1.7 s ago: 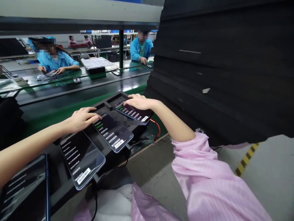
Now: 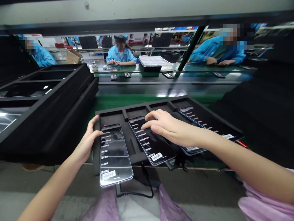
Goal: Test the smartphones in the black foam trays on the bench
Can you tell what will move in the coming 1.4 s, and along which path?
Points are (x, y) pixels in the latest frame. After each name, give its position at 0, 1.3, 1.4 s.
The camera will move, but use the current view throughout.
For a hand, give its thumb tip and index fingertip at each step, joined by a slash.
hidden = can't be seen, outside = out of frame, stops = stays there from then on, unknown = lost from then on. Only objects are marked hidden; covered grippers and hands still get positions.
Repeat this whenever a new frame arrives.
right hand: (149, 126)/(143, 133) (145, 122)/(139, 125) (147, 124)/(141, 128)

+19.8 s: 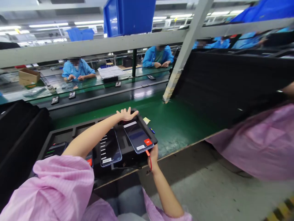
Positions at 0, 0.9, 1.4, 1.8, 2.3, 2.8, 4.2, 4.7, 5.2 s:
black foam tray holding four smartphones: (101, 146) (95, 150) (97, 154) stops
left hand: (135, 115)/(129, 109) (17, 183)/(35, 165) unknown
right hand: (152, 142)/(147, 140) (161, 143)/(154, 138) (119, 154)/(109, 150) (88, 148)/(89, 152) (87, 148)/(88, 150) (92, 150)/(92, 152) (134, 118)/(131, 120) (197, 155)/(183, 147) (217, 179)/(198, 171)

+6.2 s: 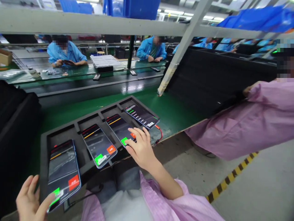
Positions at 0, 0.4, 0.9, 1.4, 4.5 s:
black foam tray holding four smartphones: (103, 140) (103, 140) (103, 140) (103, 140) (89, 125)
left hand: (50, 188)/(30, 175) (44, 187)/(31, 175) (34, 187)/(49, 169) (36, 184)/(52, 165) (22, 156)/(22, 142)
right hand: (126, 148)/(123, 144) (100, 168)/(96, 158) (101, 143)/(99, 142) (98, 142)/(97, 141) (150, 97)/(147, 100)

